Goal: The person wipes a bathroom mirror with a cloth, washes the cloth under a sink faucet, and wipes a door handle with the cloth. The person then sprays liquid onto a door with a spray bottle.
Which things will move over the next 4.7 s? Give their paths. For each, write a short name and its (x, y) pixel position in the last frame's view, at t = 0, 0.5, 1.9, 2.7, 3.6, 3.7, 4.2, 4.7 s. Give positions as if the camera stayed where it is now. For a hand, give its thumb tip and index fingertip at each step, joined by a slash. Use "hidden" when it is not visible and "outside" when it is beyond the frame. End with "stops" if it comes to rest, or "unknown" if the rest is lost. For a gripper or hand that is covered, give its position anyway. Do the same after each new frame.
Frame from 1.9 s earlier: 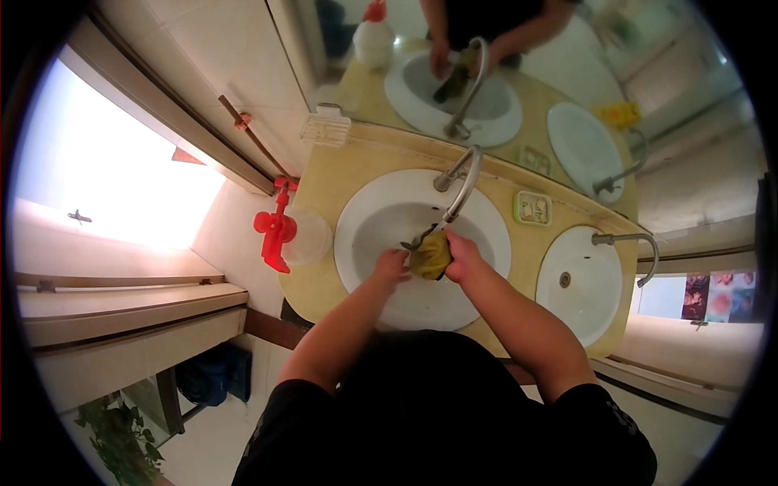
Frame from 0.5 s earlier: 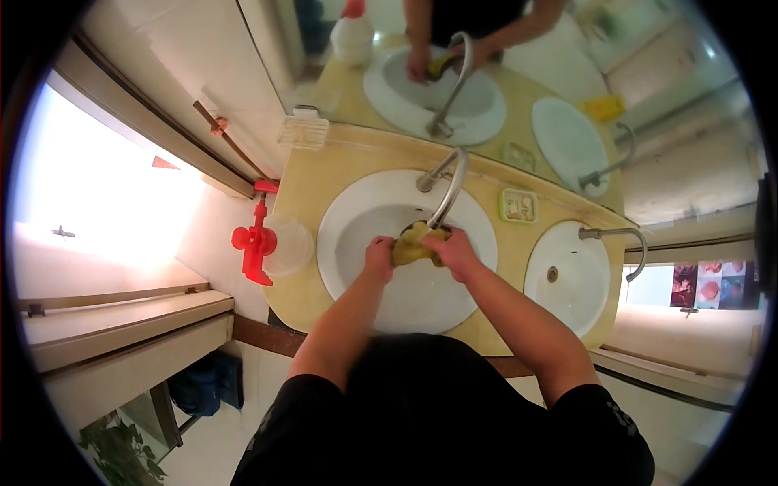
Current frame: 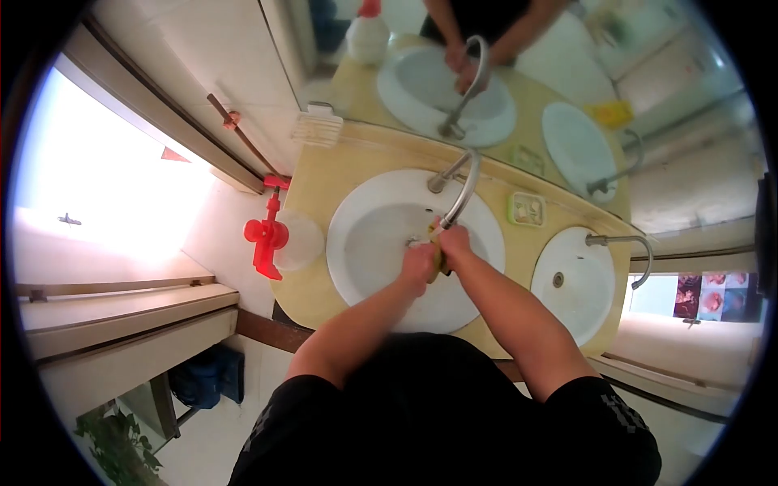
yellow and gray cloth: (438, 255) (426, 235) (432, 240) (428, 256) (423, 250) (425, 252) (430, 248) (436, 245)
left hand: (428, 242)/(433, 243) (428, 242)/(426, 244) (436, 266)/(423, 227) (422, 261)/(422, 252) (423, 269)/(423, 241) (422, 270)/(422, 242) (432, 265)/(428, 242) (435, 263)/(431, 240)
right hand: (434, 223)/(437, 228) (422, 232)/(430, 232) (450, 239)/(444, 218) (423, 275)/(426, 270) (434, 234)/(431, 232) (445, 225)/(454, 211) (457, 174)/(455, 172) (460, 211)/(455, 218)

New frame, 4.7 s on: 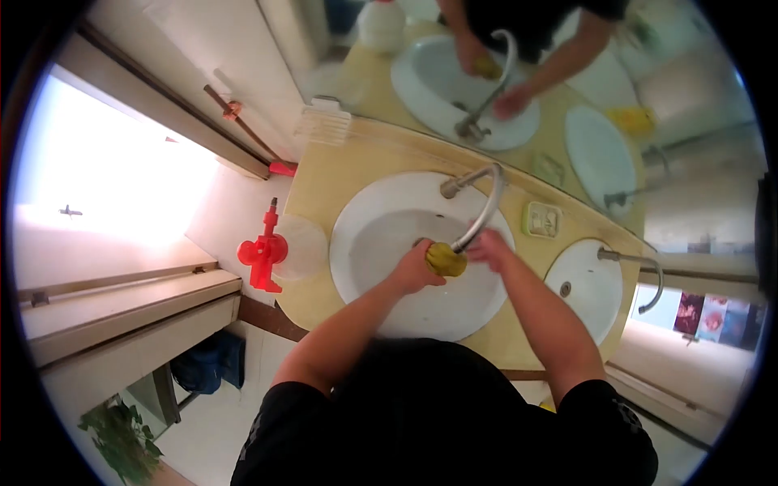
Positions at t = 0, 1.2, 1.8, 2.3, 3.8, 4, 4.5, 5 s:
yellow and gray cloth: (445, 259) (439, 290) (453, 296) (453, 308) (588, 377) (533, 330) (628, 345) hidden
left hand: (442, 277)/(440, 252) (442, 302)/(435, 301) (456, 315)/(447, 309) (457, 317)/(445, 291) (604, 351)/(628, 336) (591, 395)/(614, 382) (540, 434)/(572, 425) (413, 341)/(416, 305)
right hand: (472, 221)/(467, 227) (445, 289)/(445, 281) (457, 296)/(461, 282) (451, 323)/(457, 300) (584, 304)/(574, 297) (557, 340)/(549, 323) (626, 342)/(639, 295) unknown

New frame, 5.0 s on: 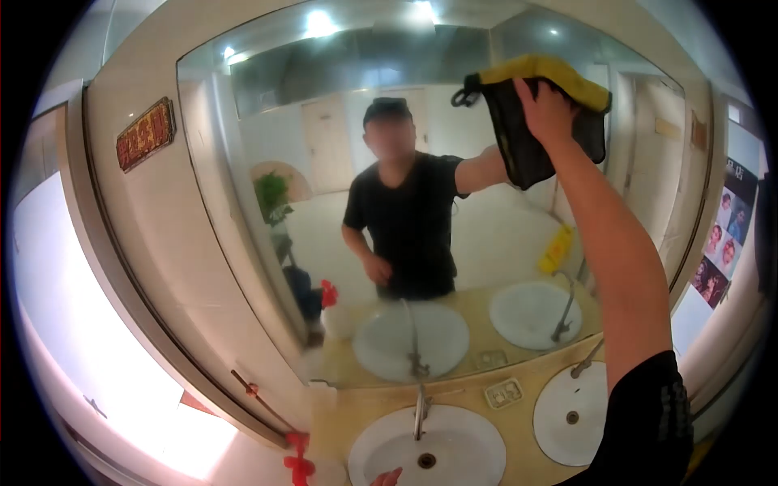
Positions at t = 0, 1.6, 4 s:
yellow and gray cloth: (541, 115) hidden (508, 297)

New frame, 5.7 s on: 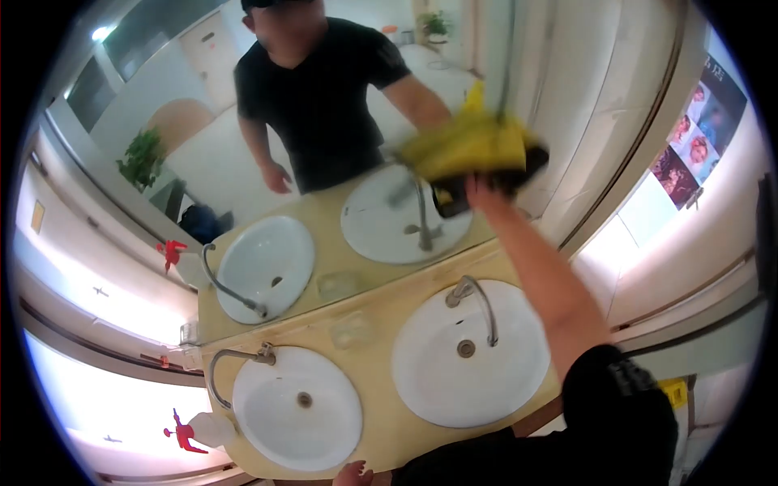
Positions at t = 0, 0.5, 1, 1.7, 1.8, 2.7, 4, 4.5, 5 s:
yellow and gray cloth: (480, 158) (556, 67) (572, 73) (499, 216) (496, 221) (184, 317) outside outside (155, 463)
white spray bottle with red pump: (203, 430) (203, 430) (203, 430) (203, 430) (203, 430) (203, 430) outside outside outside
left hand: (369, 470)/(362, 463) (398, 465)/(389, 459) (413, 460)/(403, 454) (410, 477)/(402, 473) (402, 480)/(396, 476) outside/(253, 482) outside outside outside
right hand: (467, 179)/(461, 164) (523, 58)/(526, 26) (538, 74)/(581, 50) (505, 184)/(501, 185) (501, 211)/(512, 217) (175, 297)/(175, 292) outside outside (146, 453)/(150, 458)

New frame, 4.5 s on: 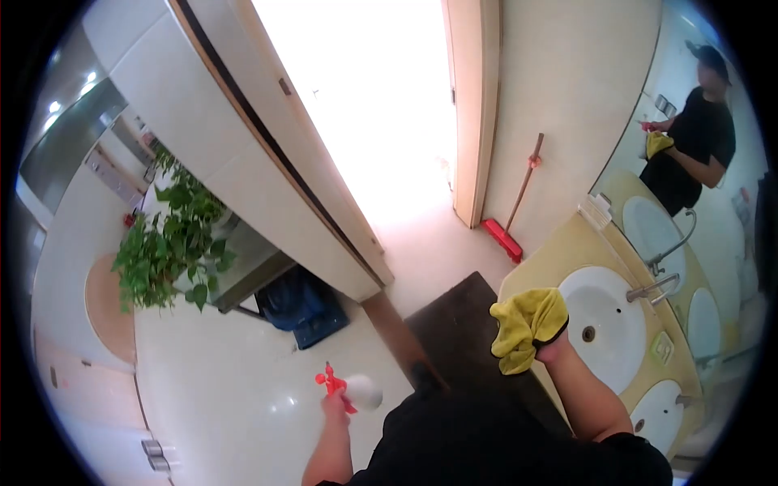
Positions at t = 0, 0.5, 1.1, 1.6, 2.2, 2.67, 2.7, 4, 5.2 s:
yellow and gray cloth: (528, 326) (444, 190) (334, 88) (325, 94) (397, 89) (445, 110) (445, 111) (450, 114) (452, 121)
white spray bottle with red pump: (353, 391) (318, 355) hidden hidden (324, 289) (317, 313) (317, 314) (343, 319) (343, 307)
light wooden door with metal handle: (319, 128) (319, 128) (319, 128) (245, 122) (291, 98) (331, 83) (332, 82) (333, 74) (339, 74)
left hand: (344, 390)/(344, 391) (307, 349)/(310, 350) (279, 269)/(291, 280) (284, 244)/(296, 256) (300, 260)/(308, 271) (314, 272)/(320, 283) (314, 273)/(320, 284) (338, 302)/(343, 312) (339, 300)/(343, 310)
right hand: (546, 296)/(523, 299) (449, 170)/(438, 176) (329, 88)/(330, 90) (329, 93)/(329, 96) (398, 98)/(400, 97) (440, 122)/(441, 120) (440, 122)/(442, 119) (443, 125)/(442, 122) (446, 131)/(445, 128)

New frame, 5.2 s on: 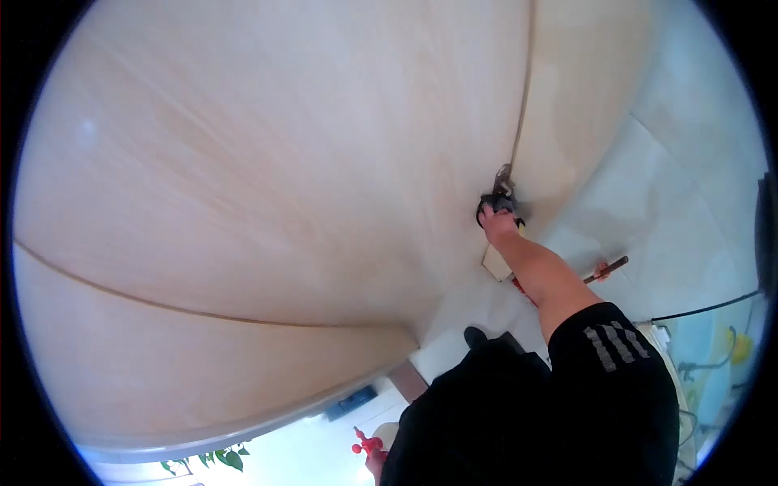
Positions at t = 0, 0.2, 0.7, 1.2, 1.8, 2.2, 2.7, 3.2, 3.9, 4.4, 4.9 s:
yellow and gray cloth: (496, 207) (494, 198) (483, 199) (496, 214) (517, 332) (515, 372) (529, 446) (547, 440) (553, 442) stops
white spray bottle with red pump: (379, 441) (384, 449) (384, 454) (396, 428) (420, 372) (451, 398) (445, 422) (421, 423) (476, 453) outside hidden
light wooden door with metal handle: (310, 170) (304, 178) (306, 177) (318, 178) (319, 184) stops
left hand: (376, 446)/(381, 450) (383, 450)/(388, 454) (386, 447)/(391, 451) (396, 435)/(395, 442) (402, 383)/(409, 378) (431, 396)/(444, 392) (428, 405)/(437, 411) (409, 425)/(413, 419) (445, 456)/(461, 449) unknown
right hand: (489, 225)/(485, 216) (485, 213)/(480, 205) (474, 212)/(476, 207) (493, 225)/(493, 214) (519, 318)/(515, 315) (527, 362)/(521, 356) (550, 432)/(537, 430) (568, 425)/(553, 424) (577, 424)/(559, 427) (582, 423)/(566, 425) (582, 427)/(566, 431)

